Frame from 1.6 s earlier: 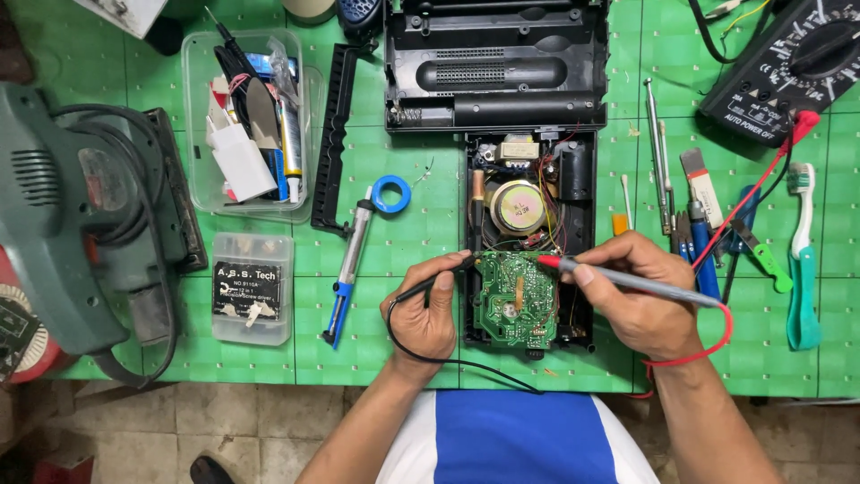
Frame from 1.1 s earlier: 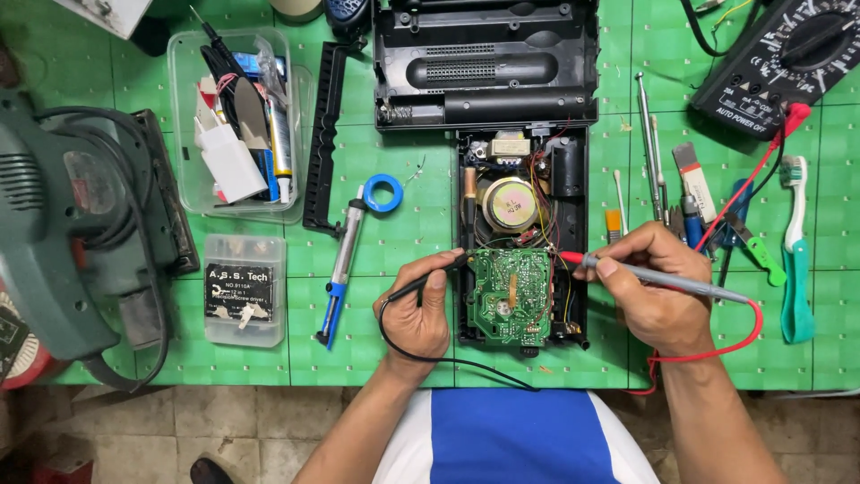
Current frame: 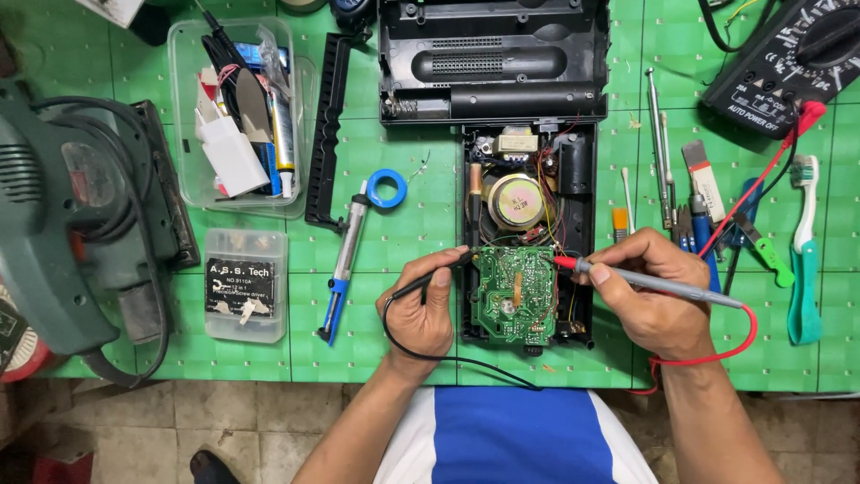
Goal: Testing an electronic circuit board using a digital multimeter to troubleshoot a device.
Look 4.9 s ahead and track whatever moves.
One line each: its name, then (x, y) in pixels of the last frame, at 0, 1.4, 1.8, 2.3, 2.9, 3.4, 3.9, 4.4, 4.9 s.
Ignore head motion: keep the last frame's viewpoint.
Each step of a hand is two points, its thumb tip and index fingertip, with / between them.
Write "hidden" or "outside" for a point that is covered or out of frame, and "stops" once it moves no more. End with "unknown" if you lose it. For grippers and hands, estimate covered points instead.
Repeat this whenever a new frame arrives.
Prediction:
black multimeter probe: (430, 277) (427, 277) (432, 280) (429, 283) (425, 299) (431, 313) (449, 333) stops
left hand: (442, 271)/(456, 257) (438, 270)/(451, 257) (449, 272)/(462, 260) (443, 277)/(457, 262) (433, 295)/(449, 284) (442, 309)/(458, 300) (465, 330)/(477, 319) (470, 332)/(485, 322) (475, 331)/(489, 322)

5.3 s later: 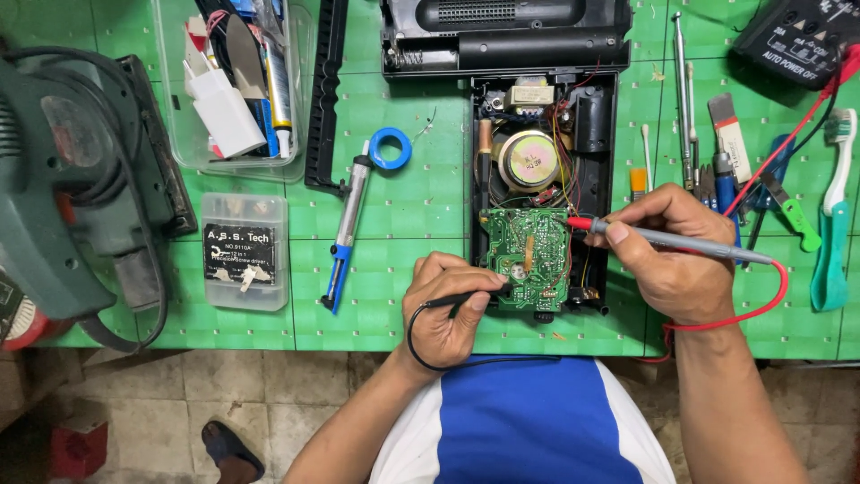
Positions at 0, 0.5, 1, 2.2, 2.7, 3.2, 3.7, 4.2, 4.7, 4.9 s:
black multimeter probe: (465, 297) (466, 297) (466, 295) (447, 302) (444, 290) stops
left hand: (484, 294)/(498, 285) (486, 294)/(498, 285) (484, 292)/(499, 283) (470, 292)/(486, 284) (459, 284)/(475, 276) stops

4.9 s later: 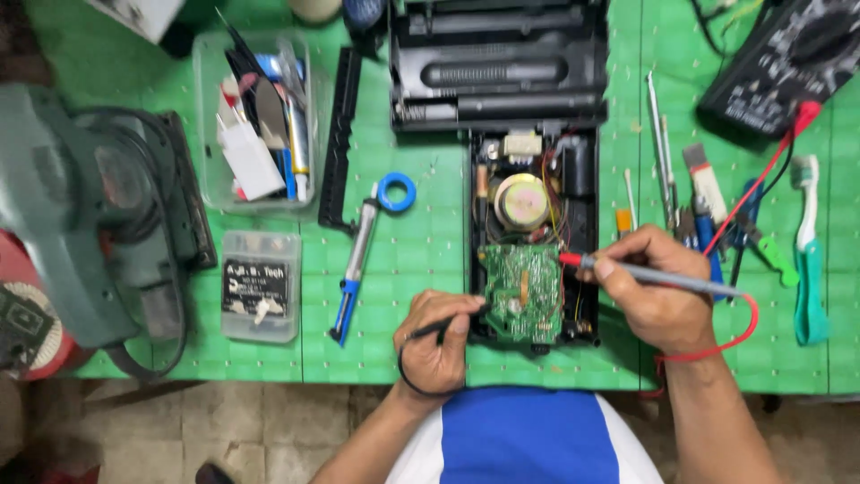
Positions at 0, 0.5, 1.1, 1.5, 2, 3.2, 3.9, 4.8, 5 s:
black multimeter probe: (445, 323) (447, 330) (449, 329) (450, 331) (453, 331) (445, 329) (453, 330) (461, 340) (461, 340)
left hand: (461, 316)/(476, 309) (466, 320)/(479, 312) (470, 321)/(480, 314) (471, 323)/(481, 314) (473, 323)/(483, 315) (459, 322)/(474, 317) (469, 324)/(482, 318) (479, 333)/(489, 324) (479, 333)/(491, 326)

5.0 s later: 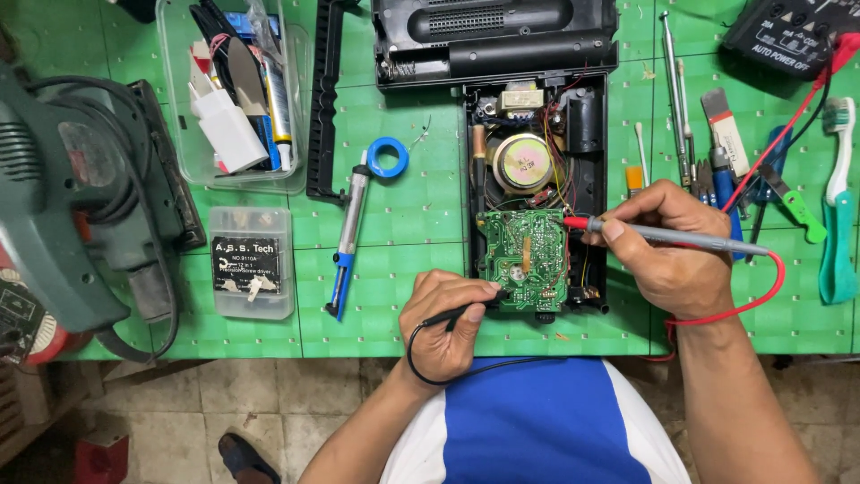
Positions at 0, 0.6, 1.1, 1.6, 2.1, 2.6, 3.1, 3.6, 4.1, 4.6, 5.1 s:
black multimeter probe: (460, 311) (464, 311) (465, 311) (470, 309) (476, 305) (489, 296) (489, 295) (489, 294) (489, 294) (483, 298) (484, 300)
left hand: (479, 303)/(492, 295) (489, 304)/(499, 294) (489, 304)/(499, 294) (496, 301)/(506, 289) (503, 297)/(513, 286) (510, 291)/(518, 280) (510, 289)/(518, 278) (510, 290)/(518, 278) (509, 290)/(517, 281) (510, 290)/(517, 279) (504, 294)/(517, 284)

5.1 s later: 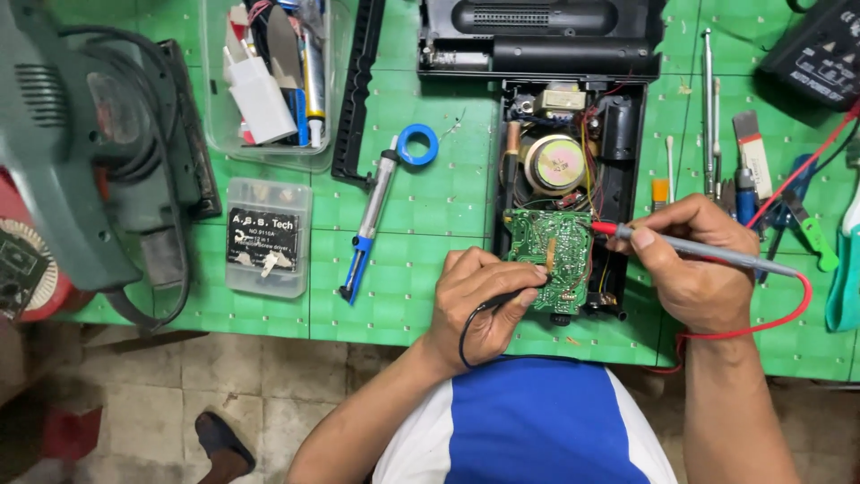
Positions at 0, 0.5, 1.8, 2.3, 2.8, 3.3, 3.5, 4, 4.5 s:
black multimeter probe: (511, 294) (511, 295) (526, 299) (528, 298) (530, 298) (535, 299) (538, 298) (539, 299) (558, 292)
left hand: (534, 290)/(545, 282) (534, 290)/(543, 280) (555, 295)/(564, 281) (553, 296)/(566, 279) (558, 293)/(569, 277) (564, 295)/(575, 280) (569, 294)/(576, 279) (569, 294)/(578, 279) (592, 287)/(596, 273)

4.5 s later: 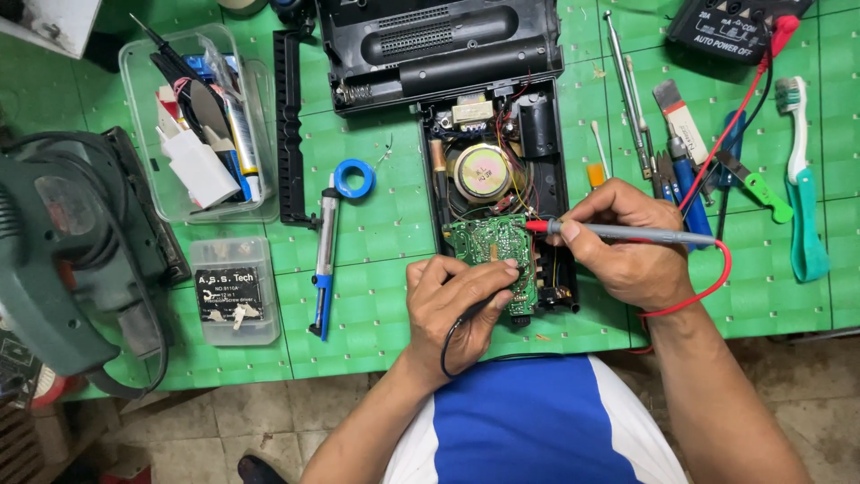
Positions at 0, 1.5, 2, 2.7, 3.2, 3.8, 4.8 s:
red and grey multimeter probe: (619, 231) (619, 232) (617, 232) (618, 232) (618, 232) (664, 231) (601, 240)
black multimeter probe: (484, 301) (479, 299) (479, 297) (479, 297) (477, 297) (447, 307) (456, 311)
left hand: (513, 291)/(518, 276) (505, 289)/(512, 274) (505, 287)/(513, 270) (505, 287)/(513, 270) (504, 287)/(511, 270) (468, 298)/(479, 276) (477, 304)/(484, 279)
right hand: (559, 219)/(565, 220) (559, 220)/(565, 221) (558, 219)/(565, 221) (559, 219)/(566, 221) (559, 220)/(565, 221) (613, 202)/(606, 194) (555, 214)/(544, 222)

